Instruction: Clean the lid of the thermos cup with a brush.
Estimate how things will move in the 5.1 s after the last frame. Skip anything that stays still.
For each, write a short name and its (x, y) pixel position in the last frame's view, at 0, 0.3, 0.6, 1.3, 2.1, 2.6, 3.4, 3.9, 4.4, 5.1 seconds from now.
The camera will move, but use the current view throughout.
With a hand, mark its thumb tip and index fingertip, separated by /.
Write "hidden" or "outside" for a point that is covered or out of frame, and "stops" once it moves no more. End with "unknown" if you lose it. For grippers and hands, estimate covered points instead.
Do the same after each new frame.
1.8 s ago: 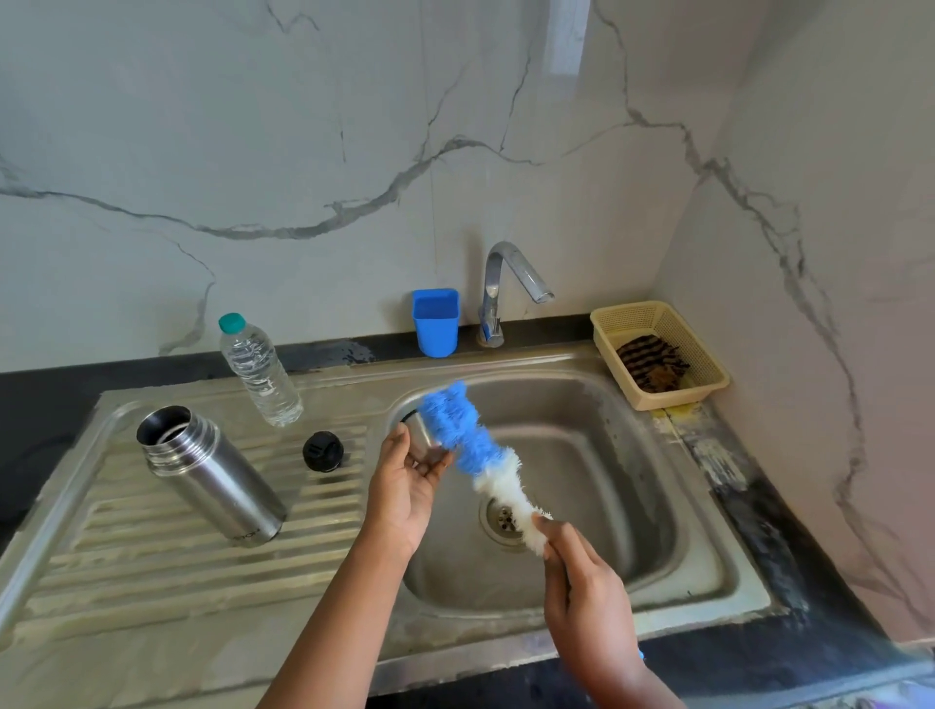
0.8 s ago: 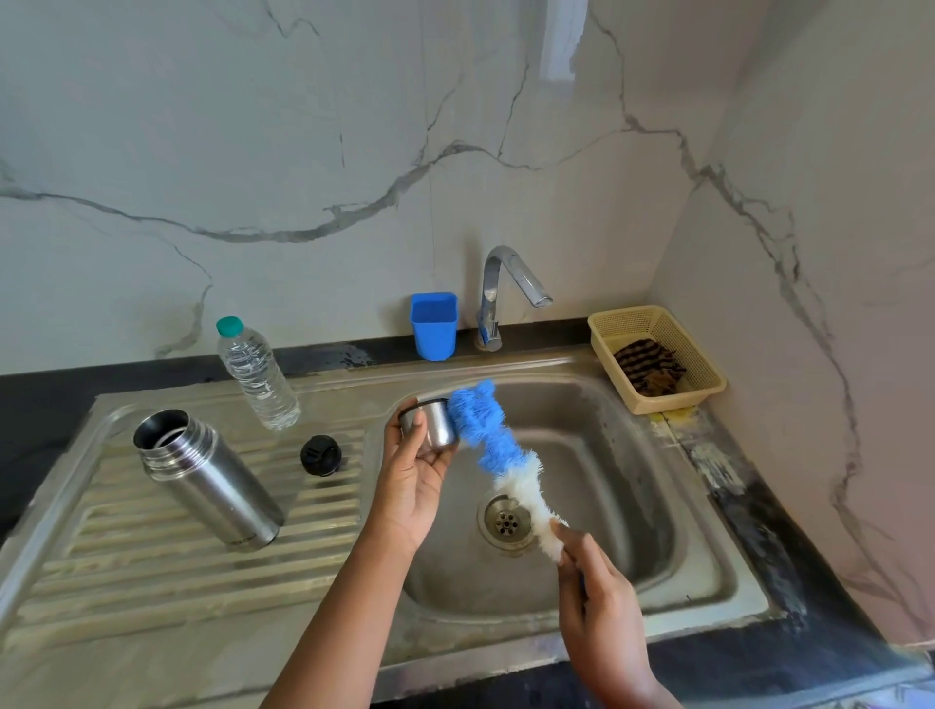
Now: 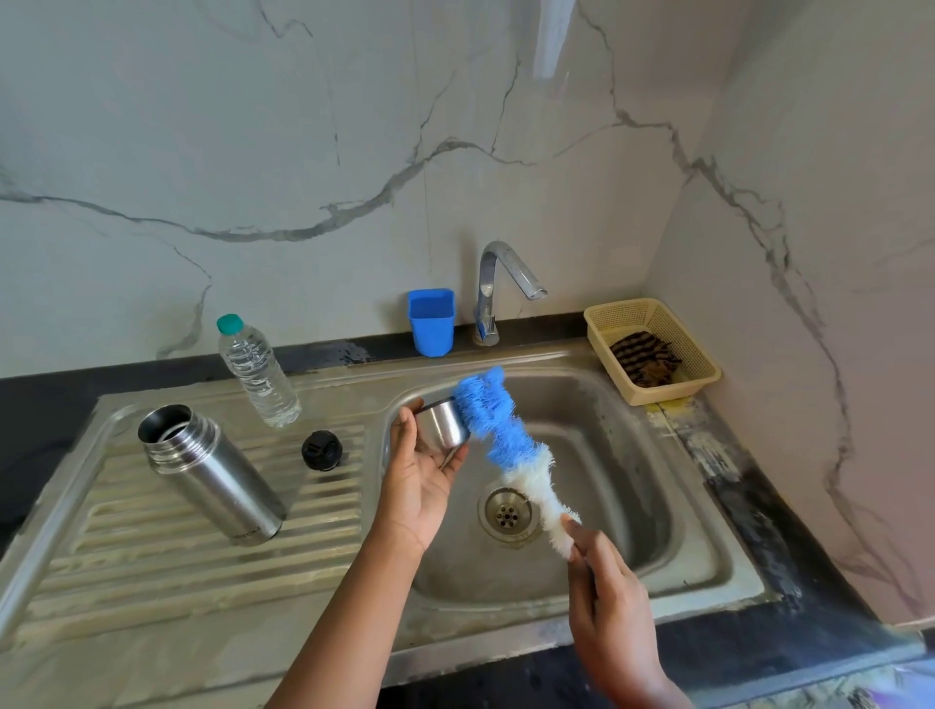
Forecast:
small steel thermos lid cup: (441, 425) (430, 423) (422, 417) (424, 467) (424, 441) (428, 438) (423, 452) (439, 466) (418, 472) (410, 465)
blue and white bottle brush: (527, 468) (521, 475) (521, 486) (503, 507) (506, 486) (511, 492) (524, 491) (526, 479) (503, 497) (491, 508)
left hand: (412, 412)/(429, 403) (401, 415)/(434, 413) (407, 410)/(422, 406) (433, 429)/(446, 413) (410, 425)/(433, 429) (417, 428)/(441, 444) (453, 478)/(420, 431) (446, 493)/(453, 440) (429, 466)/(424, 441) (413, 453)/(419, 438)
right hand: (575, 561)/(559, 527) (571, 565)/(553, 529) (567, 577)/(551, 543) (556, 592)/(536, 560) (551, 577)/(537, 548) (554, 585)/(538, 554) (578, 575)/(563, 554) (617, 515)/(572, 502) (588, 520)/(547, 513) (549, 562)/(531, 544)

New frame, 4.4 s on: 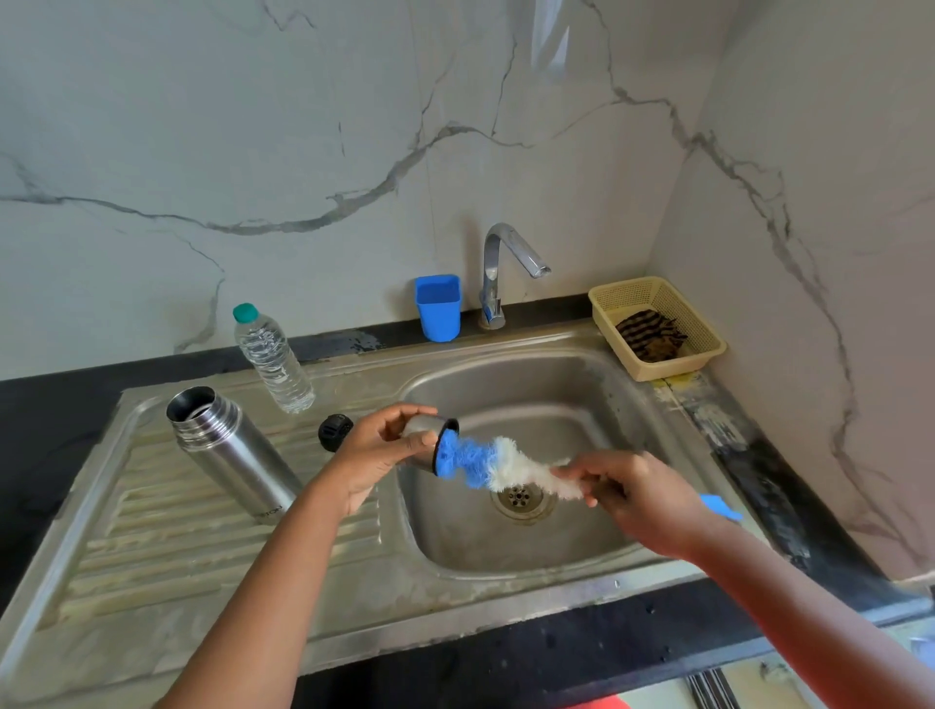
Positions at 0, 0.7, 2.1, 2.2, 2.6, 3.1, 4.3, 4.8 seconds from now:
small steel thermos lid cup: (432, 444) (424, 439) (420, 452) (424, 446) (442, 458) (431, 446) (435, 443) (472, 439)
blue and white bottle brush: (514, 466) (505, 475) (506, 475) (504, 479) (525, 455) (512, 472) (513, 457) (536, 440)
left hand: (442, 437)/(436, 417) (427, 427)/(432, 414) (411, 411)/(428, 417) (418, 431)/(423, 407) (437, 431)/(452, 440) (432, 427)/(438, 419) (412, 433)/(433, 418) (484, 434)/(478, 409)
right hand: (598, 485)/(558, 479) (561, 523)/(543, 509) (598, 500)/(537, 484) (593, 510)/(540, 498) (618, 470)/(572, 455) (602, 488)/(546, 478) (589, 474)/(559, 464) (623, 440)/(558, 427)

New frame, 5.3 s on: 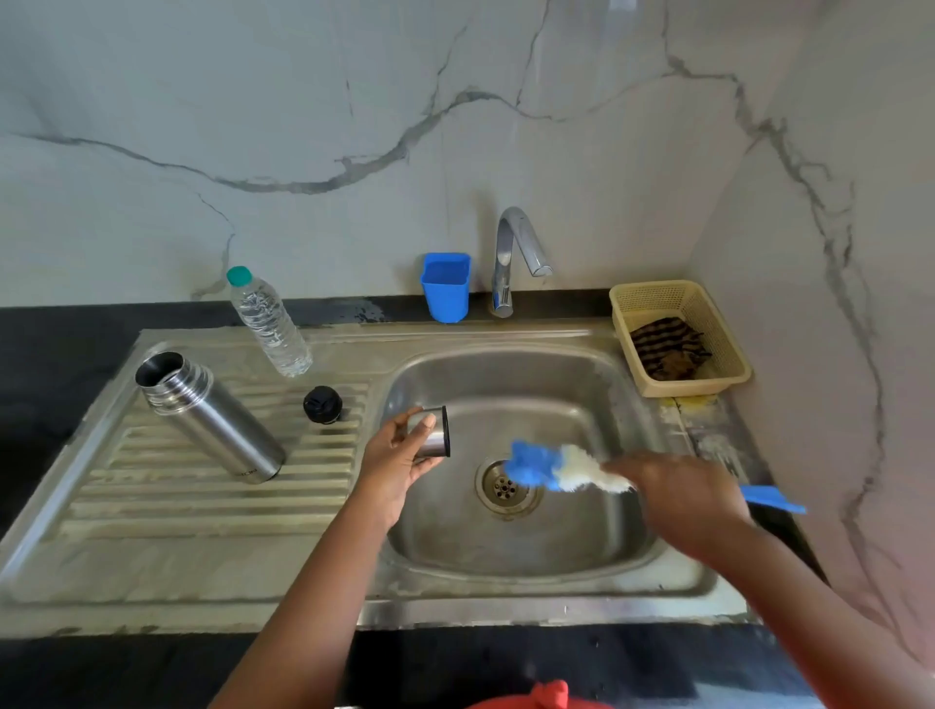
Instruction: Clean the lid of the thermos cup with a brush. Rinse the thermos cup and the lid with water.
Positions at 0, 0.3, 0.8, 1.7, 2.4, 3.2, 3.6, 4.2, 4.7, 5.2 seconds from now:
small steel thermos lid cup: (430, 433) (434, 431) (429, 438) (422, 445) (334, 463) (323, 480) (311, 478) stops
blue and white bottle brush: (581, 469) (526, 307) (470, 236) (463, 253) stops
left hand: (432, 418)/(426, 412) (429, 413)/(427, 413) (426, 418)/(423, 417) (435, 434)/(419, 417) (355, 476)/(314, 456) (347, 494)/(312, 455) (420, 440)/(413, 414) (505, 301)/(498, 307) (494, 292)/(500, 296) (492, 298)/(496, 297)
right hand: (650, 475)/(590, 448) (605, 340)/(554, 297) (502, 230)/(480, 207) (451, 305)/(429, 296) (368, 471)/(329, 439) (368, 492)/(344, 438) (472, 435)/(463, 404) (542, 325)/(520, 292) (543, 316)/(525, 297) (546, 318)/(522, 303)

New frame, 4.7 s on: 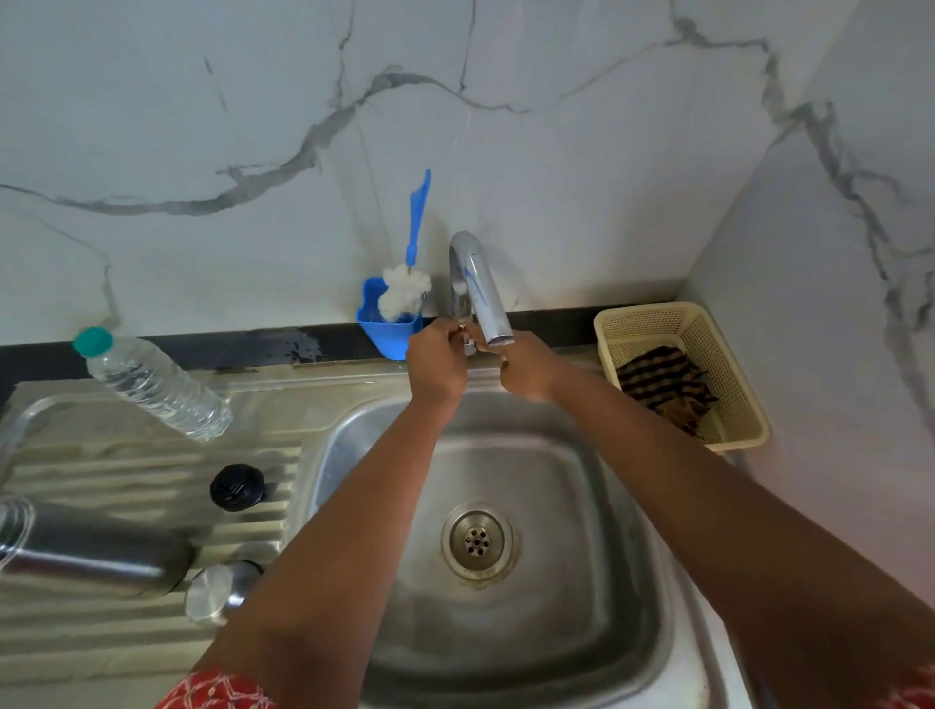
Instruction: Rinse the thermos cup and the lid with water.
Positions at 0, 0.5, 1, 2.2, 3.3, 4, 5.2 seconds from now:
steel thermos body: (80, 547) (80, 547) (80, 547) (80, 547) (267, 459) (489, 432) (493, 444)
left hand: (450, 333)/(459, 336) (450, 339)/(455, 335) (452, 336)/(452, 332) (122, 613)/(45, 632) (280, 509)/(194, 455) (511, 453)/(472, 403) (488, 470)/(440, 398)
right hand: (511, 369)/(489, 340) (515, 371)/(486, 347) (516, 369)/(496, 353) (251, 559)/(234, 513) (259, 548)/(280, 449) (483, 454)/(517, 405) (472, 425)/(491, 379)

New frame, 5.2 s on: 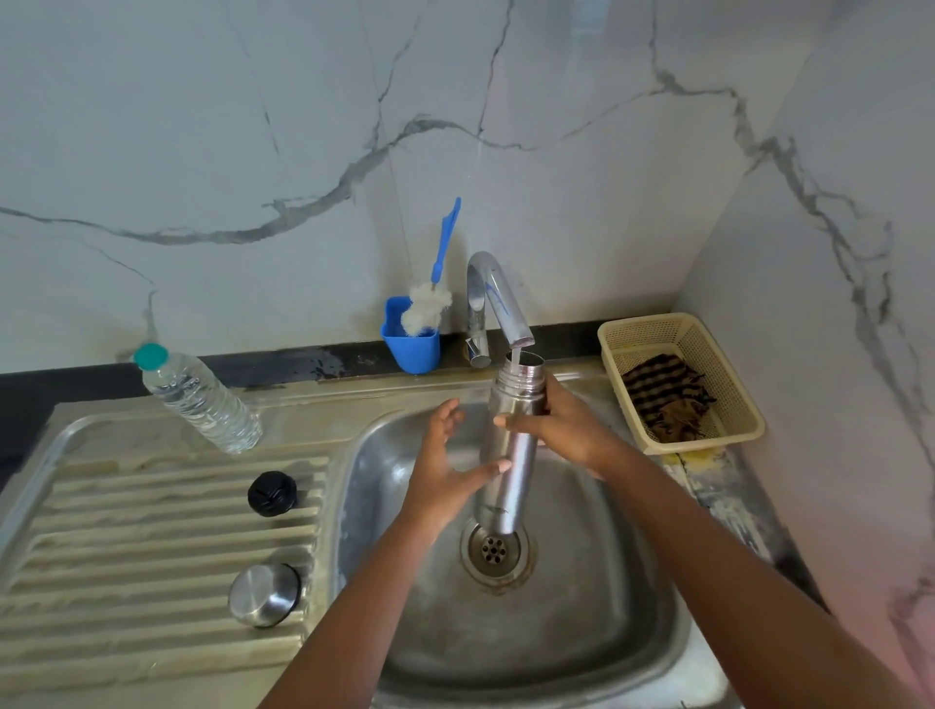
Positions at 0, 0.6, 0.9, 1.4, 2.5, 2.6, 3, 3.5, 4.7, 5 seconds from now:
steel thermos body: (511, 444) (521, 446) (534, 463) (531, 440) (516, 403) (519, 407) (489, 427) (461, 392) (524, 419) (520, 434)
left hand: (509, 466)/(461, 402) (487, 427)/(474, 399) (535, 387)/(521, 378) (502, 359)/(504, 365) (559, 413)/(518, 383) (547, 393)/(507, 362) (512, 416)/(463, 380) (462, 378)/(428, 355) (558, 425)/(525, 409) (514, 370)/(495, 357)
right hand: (494, 423)/(509, 382) (492, 401)/(517, 375) (494, 430)/(529, 396) (520, 479)/(545, 434) (523, 494)/(548, 433) (515, 485)/(545, 436) (525, 398)/(515, 423) (522, 381)/(508, 404) (515, 497)/(528, 451) (516, 507)/(550, 445)

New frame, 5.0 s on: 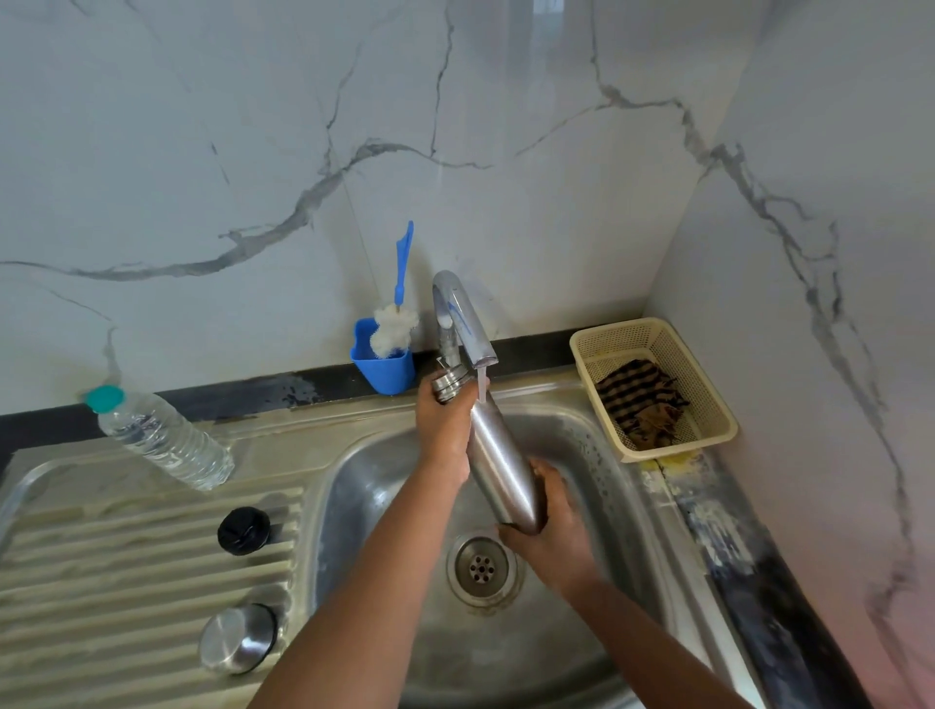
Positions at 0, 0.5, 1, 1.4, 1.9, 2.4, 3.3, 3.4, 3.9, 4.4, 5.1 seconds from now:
steel thermos body: (495, 452) (503, 445) (508, 452) (507, 462) (493, 438) (523, 471) (488, 438) (489, 439) (490, 558) (505, 569) (490, 498)
left hand: (485, 387)/(466, 374) (474, 375)/(466, 368) (497, 377)/(477, 365) (489, 389)/(470, 374) (511, 409)/(463, 396) (522, 416)/(508, 393) (426, 394)/(450, 396) (428, 395)/(454, 397) (481, 426)/(485, 420) (473, 428)/(484, 426) (462, 407)/(470, 397)
right hand: (496, 526)/(526, 460) (543, 492)/(542, 465) (552, 482)/(535, 484) (551, 489)/(537, 478) (520, 511)/(542, 439) (529, 552)/(555, 488) (470, 473)/(481, 405) (466, 459)/(486, 399) (480, 492)/(492, 503) (490, 504)/(483, 528) (463, 483)/(496, 406)

